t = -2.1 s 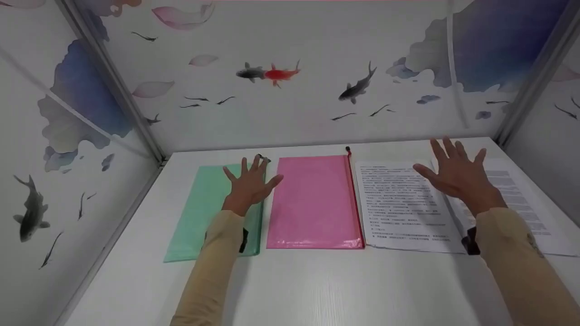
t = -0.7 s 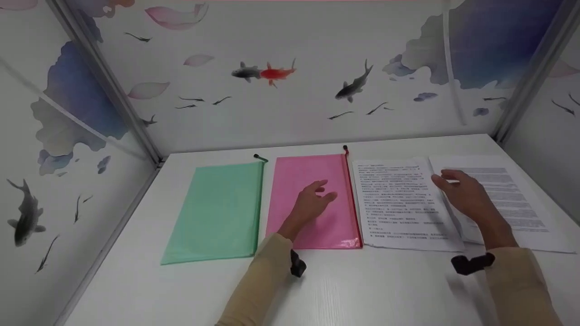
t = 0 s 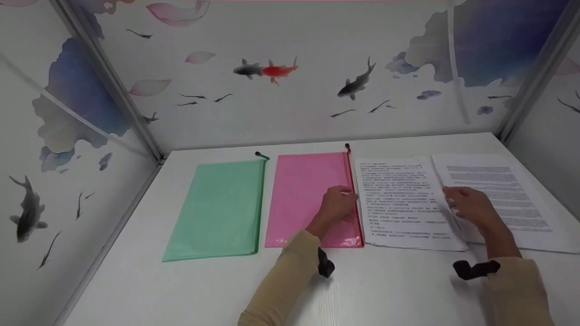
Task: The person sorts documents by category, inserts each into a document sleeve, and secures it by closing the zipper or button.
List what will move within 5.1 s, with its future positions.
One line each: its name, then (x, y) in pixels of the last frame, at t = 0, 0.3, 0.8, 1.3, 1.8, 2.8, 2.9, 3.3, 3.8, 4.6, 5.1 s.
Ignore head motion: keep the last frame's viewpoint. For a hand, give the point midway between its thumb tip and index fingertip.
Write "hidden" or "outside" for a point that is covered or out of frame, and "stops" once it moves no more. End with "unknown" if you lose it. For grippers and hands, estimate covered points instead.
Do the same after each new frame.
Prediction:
stack of papers with Chinese text: (404, 201) (404, 201) (402, 204) (401, 208) (396, 202) (396, 187) (396, 187) (400, 183) (415, 183) (427, 176) (425, 177)
left hand: (358, 193) (364, 196) (366, 194) (363, 202) (360, 199) (355, 189) (354, 189) (353, 186) (352, 184) (349, 191) (356, 208)
right hand: (448, 188) (453, 194) (450, 197) (441, 203) (437, 198) (437, 182) (436, 183) (444, 180) (456, 180) (471, 177) (469, 177)

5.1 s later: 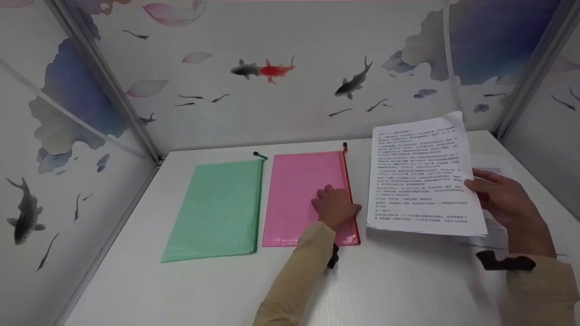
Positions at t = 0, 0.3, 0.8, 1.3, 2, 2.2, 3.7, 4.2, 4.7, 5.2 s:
stack of papers with Chinese text: (422, 176) (422, 176) (422, 176) (419, 179) (420, 179) (419, 178) (412, 170) (404, 173) (399, 178) (393, 181)
left hand: (354, 207) (352, 206) (352, 203) (350, 204) (351, 197) (350, 197) (343, 188) stops
right hand: (465, 175) (465, 175) (466, 176) (460, 176) (463, 176) (463, 176) (460, 169) (451, 171) (442, 173) (436, 176)

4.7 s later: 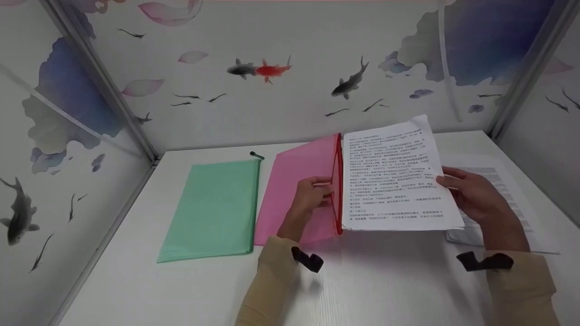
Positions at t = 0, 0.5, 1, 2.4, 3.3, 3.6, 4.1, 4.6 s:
stack of papers with Chinese text: (395, 177) (389, 181) (383, 182) (379, 179) (376, 178) (373, 178) (367, 181) (365, 183)
right hand: (438, 172) (431, 175) (428, 177) (424, 174) (420, 172) (418, 171) (412, 175) (408, 176)

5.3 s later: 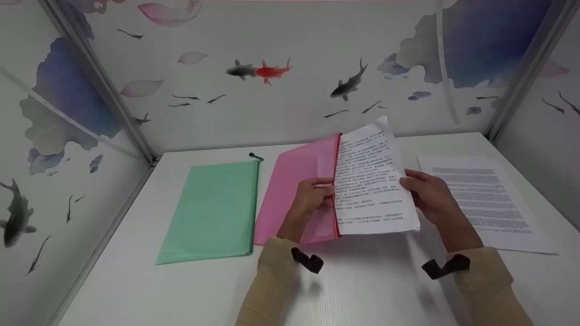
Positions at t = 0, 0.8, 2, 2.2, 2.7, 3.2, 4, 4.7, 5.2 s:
stack of papers with Chinese text: (361, 182) (354, 184) (341, 183) (339, 184) (336, 186) (331, 187) (324, 188) (316, 190) (315, 191)
right hand: (404, 175) (394, 176) (382, 175) (379, 175) (374, 176) (368, 176) (359, 178) (350, 179) (346, 181)

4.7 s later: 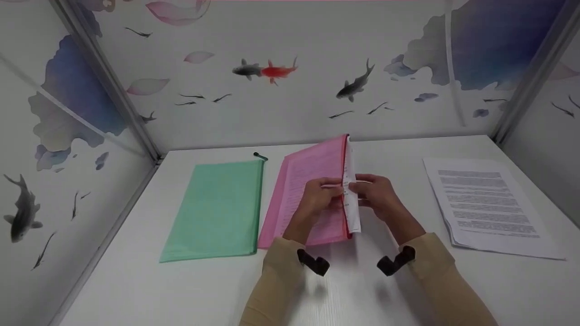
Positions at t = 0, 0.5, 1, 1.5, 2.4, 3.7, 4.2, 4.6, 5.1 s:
stack of papers with Chinese text: (321, 190) (319, 191) (317, 191) (315, 193) (315, 195) (313, 197) (313, 198) stops
left hand: (347, 186) (349, 186) (348, 186) (349, 186) (351, 188) (347, 188) (347, 189) (349, 194) (352, 204)
right hand: (355, 181) (351, 182) (349, 182) (347, 183) (351, 183) (362, 147) (362, 137) (357, 140) (358, 141)

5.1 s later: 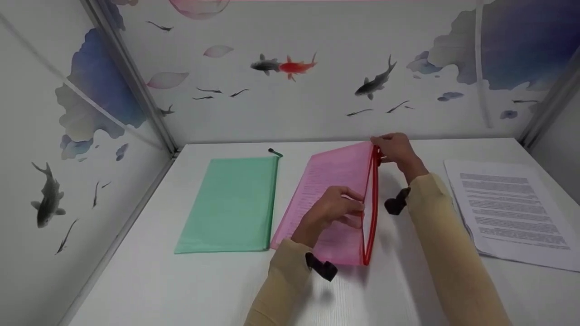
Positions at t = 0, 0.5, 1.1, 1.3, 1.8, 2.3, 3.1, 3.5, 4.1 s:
left hand: (369, 205) (368, 212) (377, 201) (382, 194) (387, 168) (386, 165) (381, 173) (379, 175) (379, 179)

